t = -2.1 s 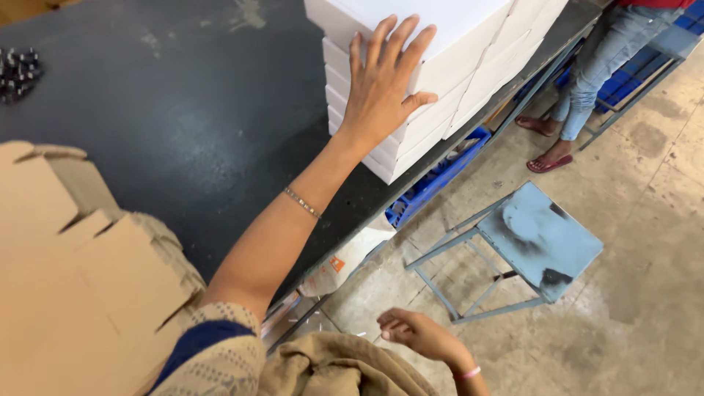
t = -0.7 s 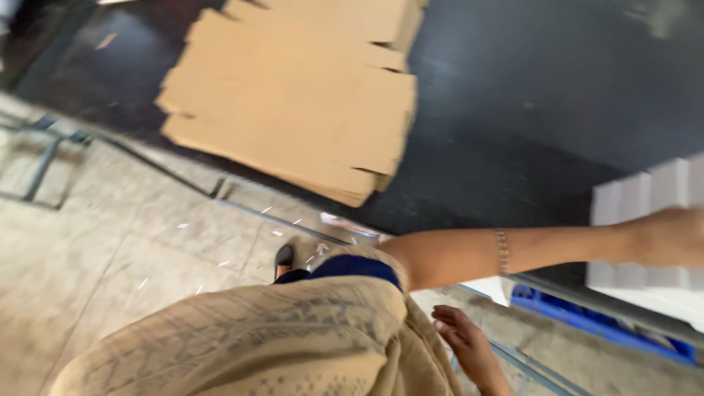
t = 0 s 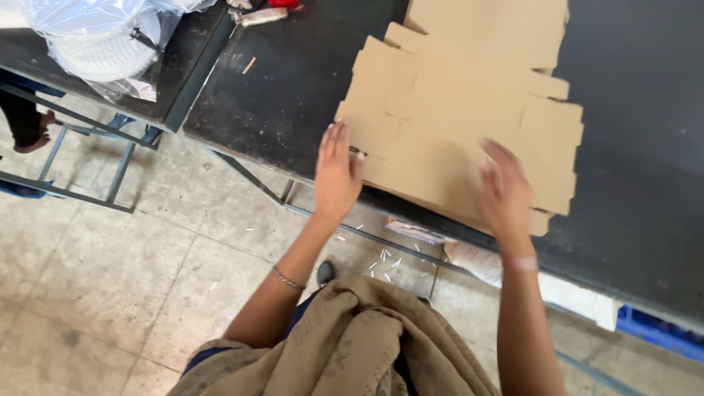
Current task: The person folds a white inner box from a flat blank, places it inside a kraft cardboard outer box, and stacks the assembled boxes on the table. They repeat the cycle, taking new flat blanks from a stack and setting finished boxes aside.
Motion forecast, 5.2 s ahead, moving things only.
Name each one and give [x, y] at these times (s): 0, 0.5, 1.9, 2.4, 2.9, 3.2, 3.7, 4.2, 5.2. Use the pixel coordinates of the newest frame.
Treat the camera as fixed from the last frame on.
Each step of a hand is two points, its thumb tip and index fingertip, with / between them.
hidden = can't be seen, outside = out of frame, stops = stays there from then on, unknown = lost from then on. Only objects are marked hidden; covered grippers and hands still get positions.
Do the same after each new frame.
white and kraft folding box: [462, 116] [461, 126] [452, 124] [439, 129] [461, 133] [463, 125] [462, 127] [461, 126] [450, 143]
left hand: [359, 152]/[343, 122] [351, 157]/[334, 130] [348, 154]/[352, 123] [342, 171]/[338, 145] [420, 208]/[421, 161] [421, 142]/[415, 127] [433, 76]/[431, 41] [454, 70]/[451, 69] [392, 228]/[400, 197]
right hand: [484, 166]/[488, 147] [406, 190]/[403, 176] [555, 226]/[584, 219] [528, 211]/[536, 199] [452, 176]/[486, 153] [506, 158]/[501, 152] [520, 121]/[543, 108] [510, 97]/[508, 97] [438, 248]/[452, 228]

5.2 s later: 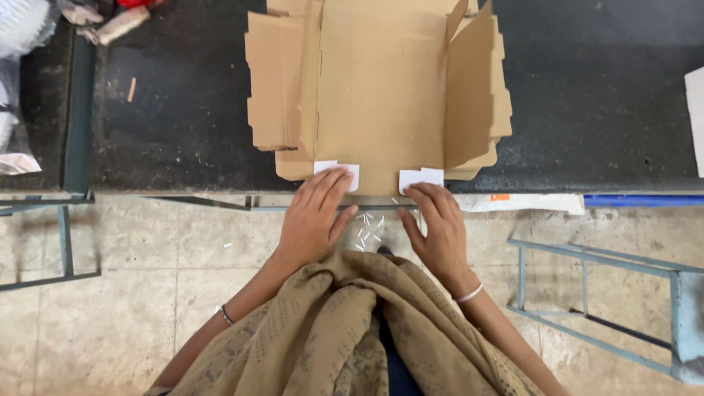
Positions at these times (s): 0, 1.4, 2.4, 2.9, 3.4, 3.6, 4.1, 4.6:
white and kraft folding box: [380, 99] [386, 83] [394, 79] [396, 73] [415, 62] [409, 66] [380, 65] [360, 56]
left hand: [351, 209]/[347, 176] outside [337, 54]/[306, 31] [323, 61]/[289, 41] [384, 132]/[370, 104] [387, 132]/[372, 110] [306, 51]/[324, 36] [347, 134]/[353, 131]
right hand: [402, 211]/[408, 187] [400, 158]/[396, 151] [386, 167]/[386, 160] [353, 148]/[360, 131] [401, 148]/[406, 135] [402, 148]/[406, 134] [357, 137]/[343, 110] [441, 125]/[436, 118]

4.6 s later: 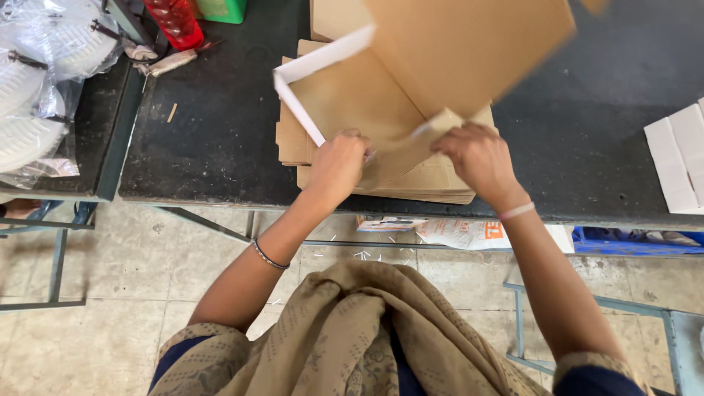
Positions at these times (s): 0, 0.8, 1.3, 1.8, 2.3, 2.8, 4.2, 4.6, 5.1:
white and kraft folding box: [374, 93] [386, 108] [375, 99] [380, 104] [375, 96] [381, 97] [367, 97] [367, 97] [380, 81]
round white light in plastic bag: [16, 93] [16, 93] [16, 93] [16, 93] [16, 93] outside [375, 100] [367, 117] [367, 117]
round white light in plastic bag: hidden hidden hidden hidden hidden outside [169, 98] [205, 109] [190, 95]
left hand: [359, 157]/[364, 156] [377, 176]/[368, 171] [363, 141]/[366, 129] [396, 158]/[377, 158] [419, 147]/[413, 137] outside [129, 85]/[121, 81] [169, 100]/[151, 94] outside
right hand: [441, 152]/[437, 146] [447, 154]/[430, 145] [427, 138]/[408, 114] [403, 161]/[405, 145] [423, 127]/[418, 114] [391, 63]/[384, 46] [423, 79]/[430, 63] [425, 75]/[425, 63] [505, 9]/[518, 2]

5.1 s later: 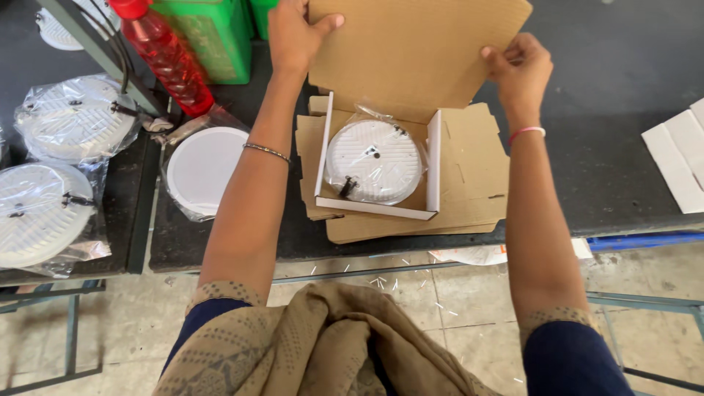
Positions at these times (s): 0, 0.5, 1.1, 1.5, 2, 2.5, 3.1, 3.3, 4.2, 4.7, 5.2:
white and kraft folding box: [383, 126] [383, 130] [381, 132] [382, 163] [409, 119] [410, 88] [413, 84] [416, 81] [410, 86] [409, 91] [400, 90]
left hand: [344, 18]/[315, 1] [315, 100]/[321, 54] [328, 74]/[350, 56] [317, 209]/[326, 152] [346, 120]/[330, 66] [347, 15]/[346, 10] outside outside [347, 55]/[345, 42] [379, 61]/[362, 32] [370, 90]/[362, 15]
right hand: [489, 49]/[501, 42] [464, 128]/[465, 104] [483, 114]/[472, 100] [429, 233]/[430, 175] [488, 138]/[506, 97] [517, 59]/[517, 46] [514, 49]/[518, 31] [514, 51]/[521, 36] [487, 94]/[495, 78] [466, 106]/[481, 115] [404, 240]/[400, 230]

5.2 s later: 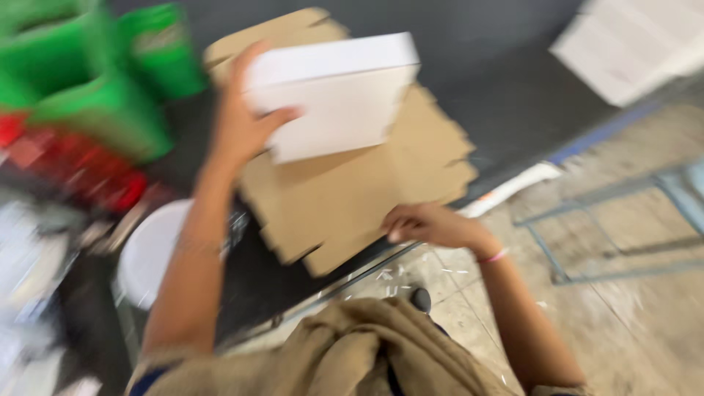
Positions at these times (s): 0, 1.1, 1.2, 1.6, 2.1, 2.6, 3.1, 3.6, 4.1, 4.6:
white and kraft folding box: [330, 97] outside outside outside outside outside hidden hidden hidden hidden
stack of white boxes: [627, 44] [627, 44] [627, 44] [627, 44] [627, 44] [603, 31] [648, 14] outside outside outside
left hand: [301, 110]/[261, 42] outside outside outside [621, 76]/[568, 40] [605, 100]/[564, 61] [636, 82]/[597, 45] [674, 58]/[632, 21] [701, 41]/[660, 2] [627, 84]/[619, 53]
right hand: [394, 237]/[387, 228] [585, 256]/[574, 251] [583, 252]/[573, 248] [592, 225]/[581, 224] [570, 167]/[585, 158] [554, 150]/[588, 143] [560, 148]/[595, 140] [554, 154]/[587, 145] [547, 174]/[539, 176] [547, 157]/[569, 150]

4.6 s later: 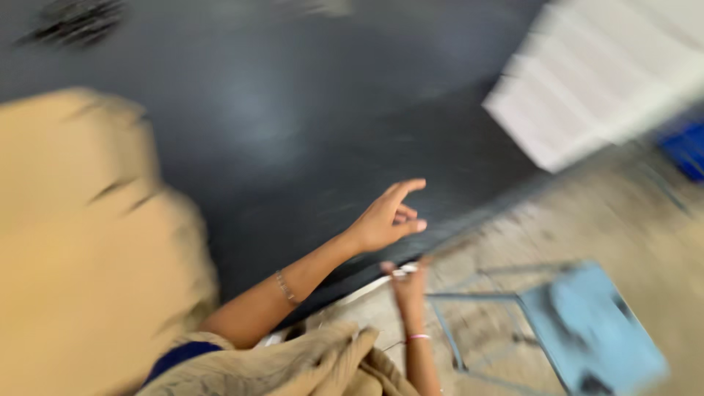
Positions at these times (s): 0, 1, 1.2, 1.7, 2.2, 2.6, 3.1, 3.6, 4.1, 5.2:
white and kraft box blank: [77, 259] outside outside [9, 316] [22, 286] outside outside outside [18, 315] [27, 295]
left hand: [418, 221]/[416, 182] outside outside outside outside outside outside outside [93, 366]/[75, 338] [22, 268]/[27, 251]
right hand: [384, 265]/[415, 255] outside/[52, 363] outside/[102, 362] [198, 271]/[238, 247] [172, 270]/[174, 252] outside/[23, 390] [163, 292]/[161, 294] [210, 295]/[208, 270] [83, 347]/[112, 311] [72, 259]/[71, 239]

